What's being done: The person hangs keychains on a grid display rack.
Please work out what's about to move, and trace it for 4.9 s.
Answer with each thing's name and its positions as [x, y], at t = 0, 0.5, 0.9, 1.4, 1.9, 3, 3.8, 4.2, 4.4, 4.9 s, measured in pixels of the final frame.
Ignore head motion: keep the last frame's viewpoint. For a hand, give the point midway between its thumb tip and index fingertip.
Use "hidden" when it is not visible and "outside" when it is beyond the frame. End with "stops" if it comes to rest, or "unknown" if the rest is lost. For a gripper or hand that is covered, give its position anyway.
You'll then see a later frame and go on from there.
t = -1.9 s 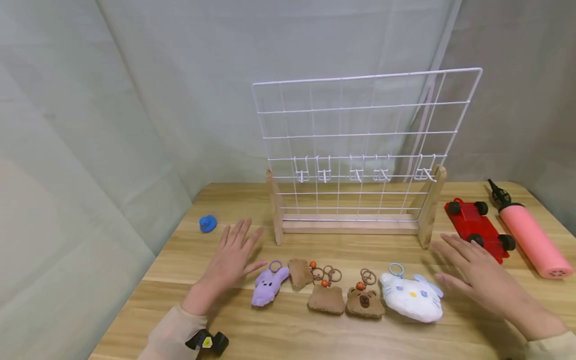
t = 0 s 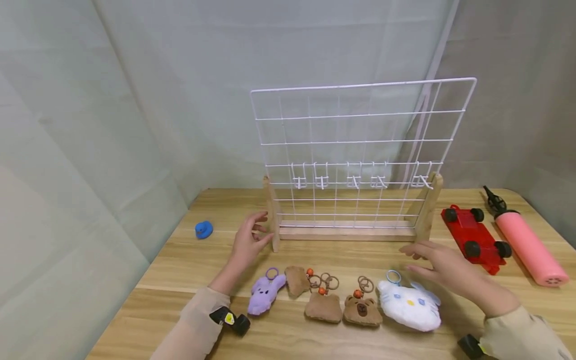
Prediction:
white cat plush keychain: [409, 305] [409, 305] [409, 305] [409, 305] [410, 305] [409, 306] [408, 312] [409, 311] [409, 301] [410, 268]
right hand: [395, 262] [395, 264] [391, 271] [384, 275] [382, 276] [386, 276] [398, 271] [404, 271] [409, 267] [416, 246]

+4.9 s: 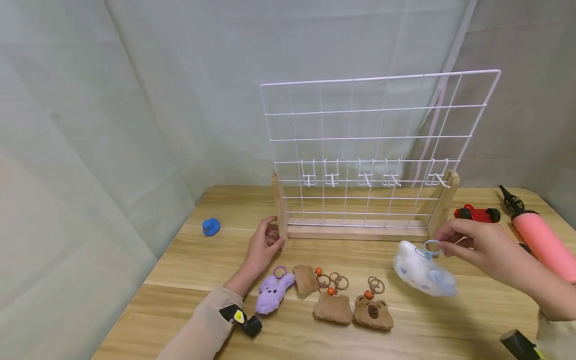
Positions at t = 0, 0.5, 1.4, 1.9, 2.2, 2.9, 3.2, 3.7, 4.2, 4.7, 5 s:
white cat plush keychain: [424, 270] [428, 241] [434, 221] [425, 215] stops
right hand: [431, 247] [438, 218] [445, 187] [441, 189] [440, 188] [446, 186] [446, 193] [434, 219] [413, 245] [387, 266] [379, 270]

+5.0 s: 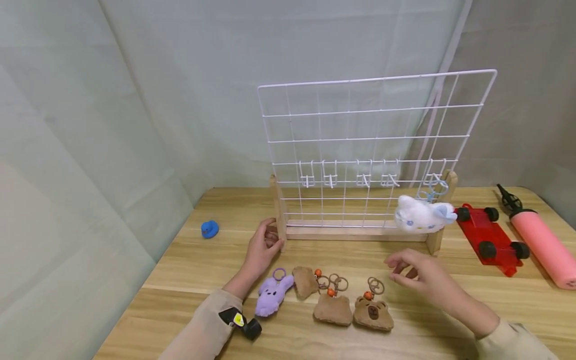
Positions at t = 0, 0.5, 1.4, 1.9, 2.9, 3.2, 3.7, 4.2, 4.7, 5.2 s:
brown capybara plush keychain: [373, 313] [373, 313] [373, 313] [373, 312] [373, 307] [376, 301] [389, 277] [393, 262] [389, 240] [384, 219]
right hand: [379, 271] [371, 280] [368, 287] [372, 287] [378, 276] [381, 272] [393, 251] [398, 234] [396, 210] [393, 188]

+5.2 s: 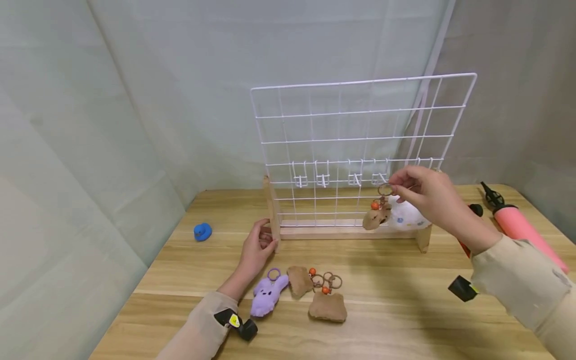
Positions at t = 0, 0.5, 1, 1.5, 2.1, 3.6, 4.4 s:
right hand: [383, 187] [381, 184] [379, 184] [381, 184] [385, 180] [354, 237] [336, 259]

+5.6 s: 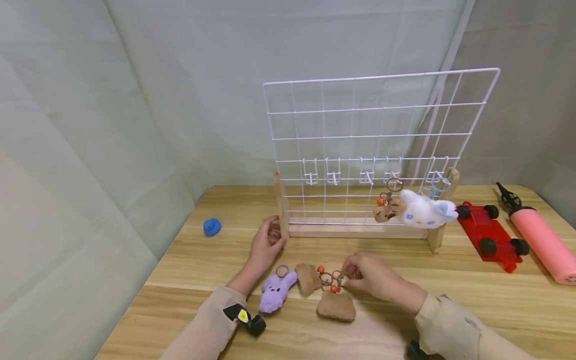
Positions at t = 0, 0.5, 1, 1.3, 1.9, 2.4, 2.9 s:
brown capybara plush keychain: [336, 306] [336, 306] [336, 306] [336, 306] [336, 306] [344, 296] [357, 277]
right hand: [335, 281] [336, 283] [336, 282] [337, 283] [339, 277] [344, 268] [355, 249]

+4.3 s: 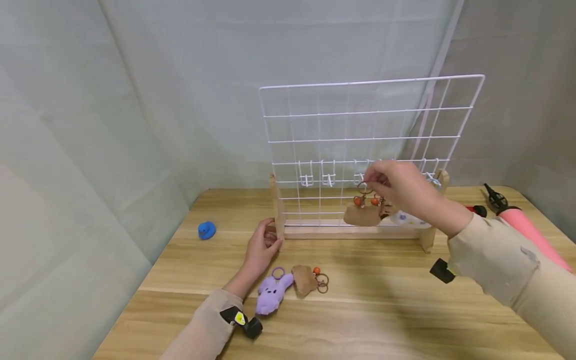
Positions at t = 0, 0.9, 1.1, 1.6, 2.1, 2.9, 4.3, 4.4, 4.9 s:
right hand: [359, 185] [355, 184] [356, 183] [358, 182] [355, 192] [339, 235] [316, 278] stops

